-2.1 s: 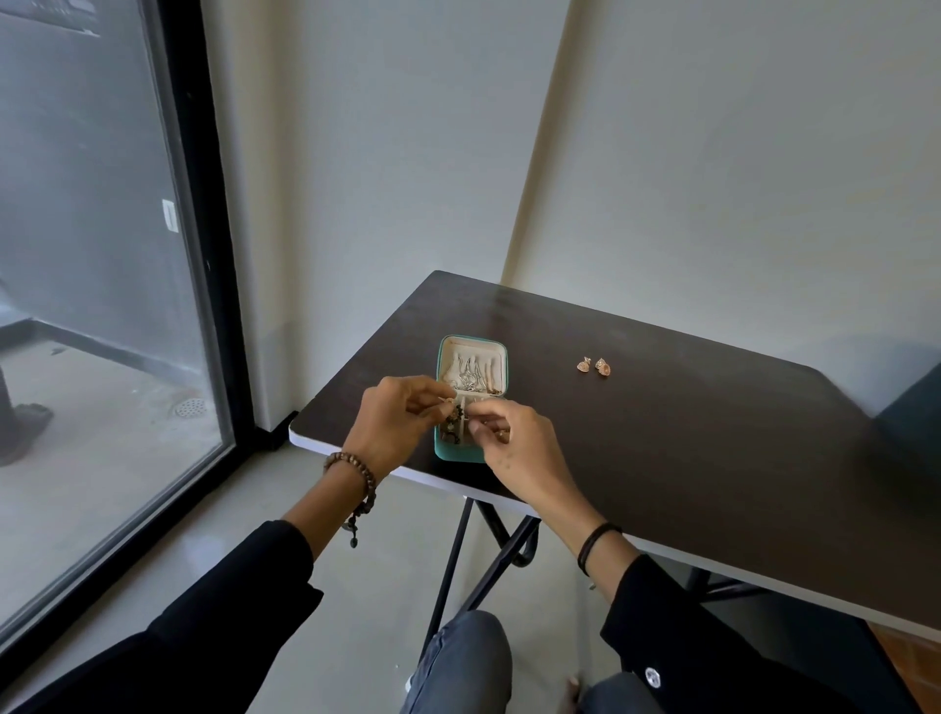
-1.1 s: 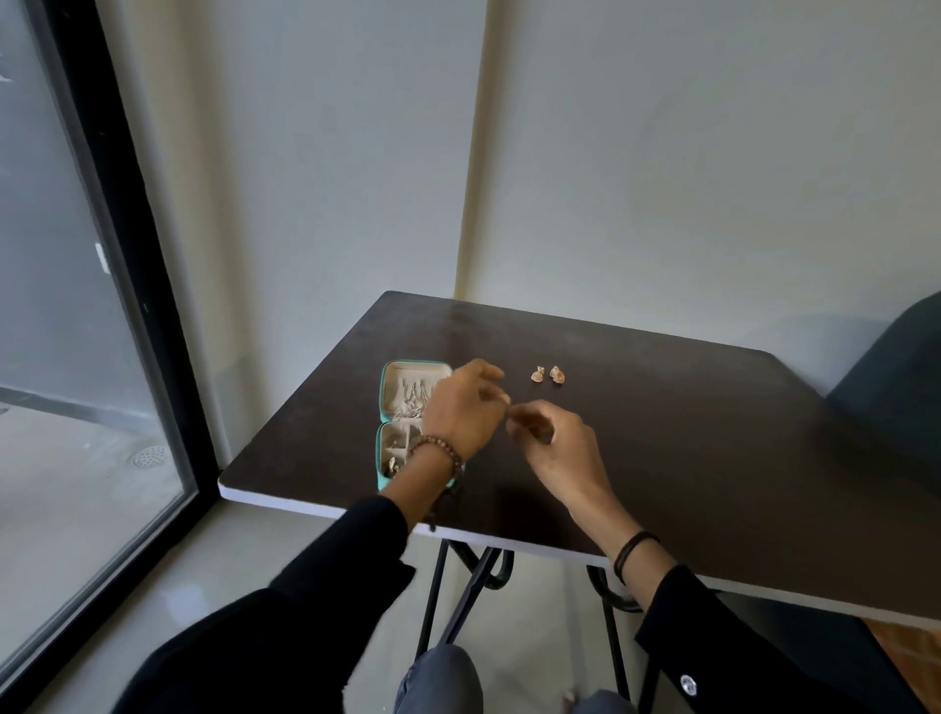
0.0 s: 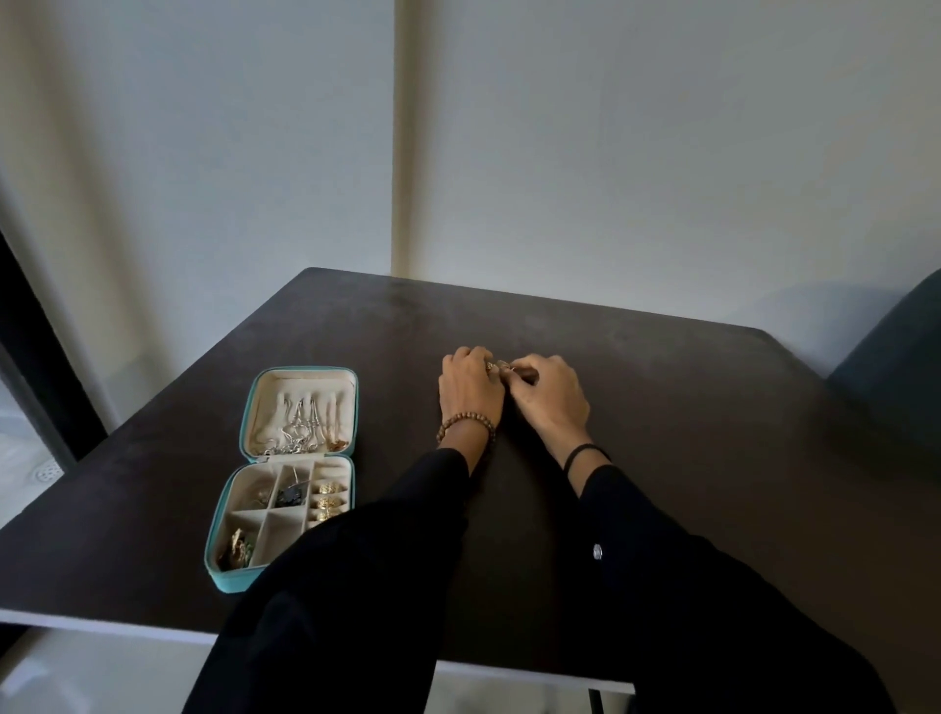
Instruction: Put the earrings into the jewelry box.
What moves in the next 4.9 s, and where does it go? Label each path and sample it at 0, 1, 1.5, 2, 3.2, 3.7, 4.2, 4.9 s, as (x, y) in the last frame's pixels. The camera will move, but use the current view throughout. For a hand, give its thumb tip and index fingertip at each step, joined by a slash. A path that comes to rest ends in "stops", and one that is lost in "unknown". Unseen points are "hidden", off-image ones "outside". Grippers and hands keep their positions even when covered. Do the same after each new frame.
peach and gold drop earring: (496, 368) hidden hidden (513, 561) (171, 497) (212, 516) hidden hidden
peach and gold drop earring: (509, 369) (525, 400) (535, 462) (552, 569) (279, 514) (287, 513) hidden hidden
left hand: (486, 365)/(486, 354) (506, 400)/(511, 396) (524, 478)/(528, 470) (517, 511)/(540, 520) (203, 491)/(198, 459) (239, 498)/(235, 462) (269, 519)/(293, 479) (207, 513)/(244, 483)
right hand: (505, 365)/(511, 365) (522, 402)/(517, 389) (539, 480)/(531, 470) (602, 521)/(546, 533) (272, 533)/(283, 492) (293, 528)/(293, 510) (306, 525)/(300, 503) (312, 538)/(269, 506)

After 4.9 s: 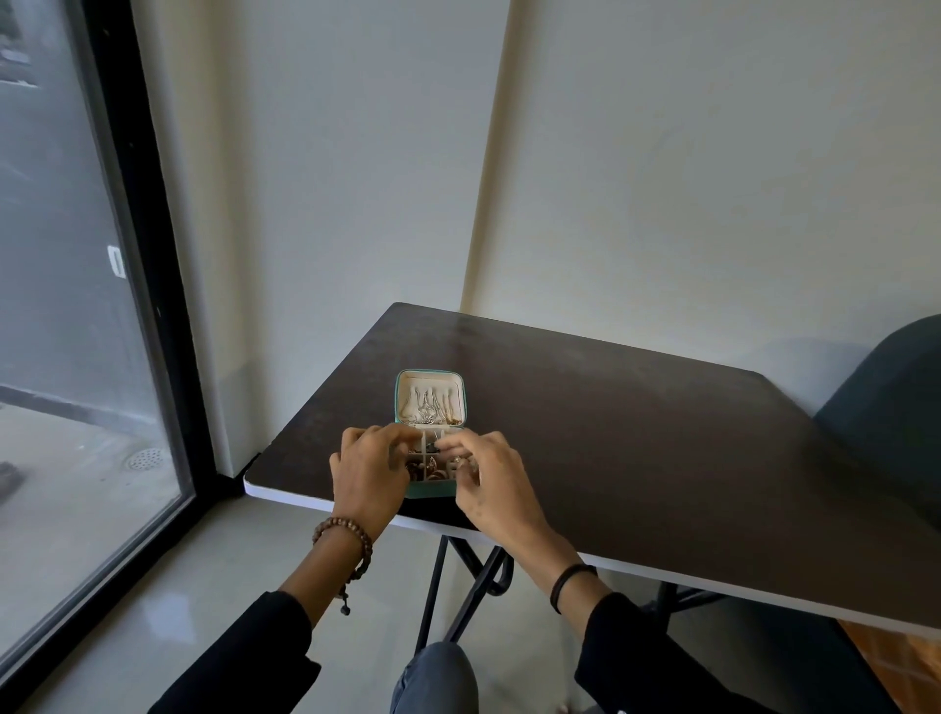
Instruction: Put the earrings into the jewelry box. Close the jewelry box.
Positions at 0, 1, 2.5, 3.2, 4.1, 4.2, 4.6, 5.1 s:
teal jewelry box: (429, 433) (489, 435) (609, 448) (612, 473) (607, 482) (605, 484) (619, 481) (619, 482)
left hand: (399, 446)/(416, 432) (508, 497)/(483, 435) (621, 508)/(563, 404) (605, 509)/(567, 407) (603, 508)/(562, 400) (603, 508)/(562, 400) (605, 508)/(566, 401) (605, 509)/(568, 405)
right hand: (460, 466)/(436, 444) (530, 440)/(531, 445) (687, 411)/(655, 423) (619, 441)/(621, 430) (573, 421)/(585, 411) (579, 423)/(591, 409) (585, 432)/(595, 424) (580, 434)/(596, 429)

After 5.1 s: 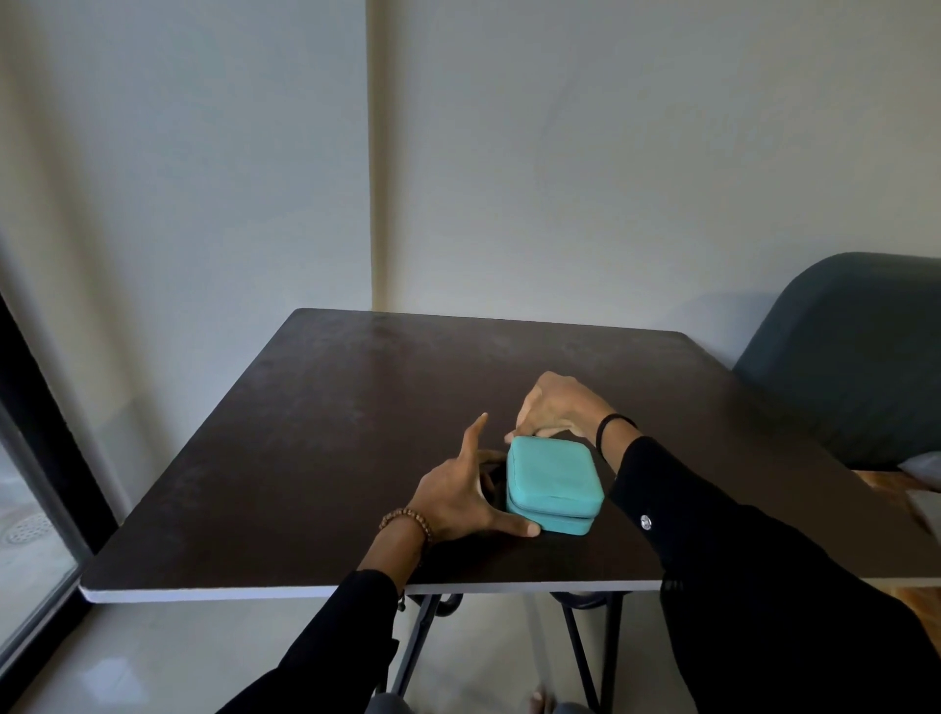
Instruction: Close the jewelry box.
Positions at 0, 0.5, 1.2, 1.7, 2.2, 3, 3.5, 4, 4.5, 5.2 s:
teal jewelry box: (553, 483) (548, 489) (563, 471) (557, 476) (556, 475) (551, 479) (554, 480) (550, 476) (547, 475) (483, 435)
left hand: (536, 526)/(487, 411) (537, 518)/(463, 406) (537, 523)/(473, 414) (504, 495)/(527, 431) (500, 488)/(527, 430) (535, 526)/(526, 430) (537, 526)/(525, 432) (536, 520)/(523, 430) (531, 519)/(517, 427) (474, 463)/(452, 422)
right hand: (505, 439)/(522, 429) (492, 441)/(493, 431) (495, 470)/(457, 394) (527, 506)/(497, 497) (517, 507)/(510, 497) (535, 513)/(533, 507) (609, 515)/(625, 505) (605, 460)/(616, 455) (586, 451)/(577, 439) (519, 418)/(513, 428)

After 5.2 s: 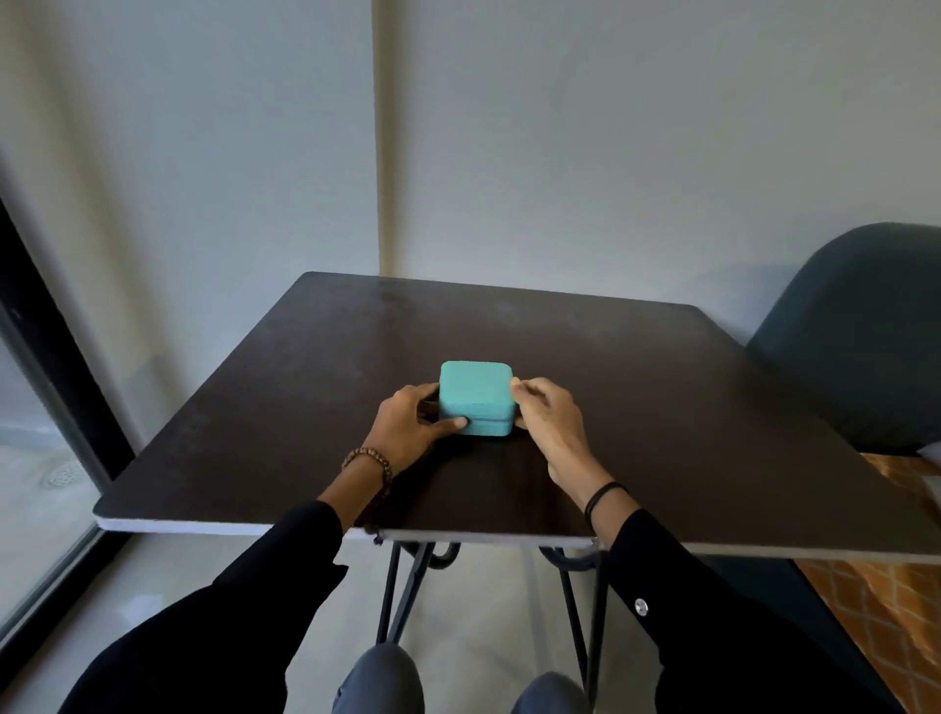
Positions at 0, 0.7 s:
teal jewelry box: (476, 397) (387, 301)
left hand: (466, 424)/(447, 384) (371, 319)/(361, 298)
right hand: (512, 382)/(507, 392) (407, 309)/(401, 306)

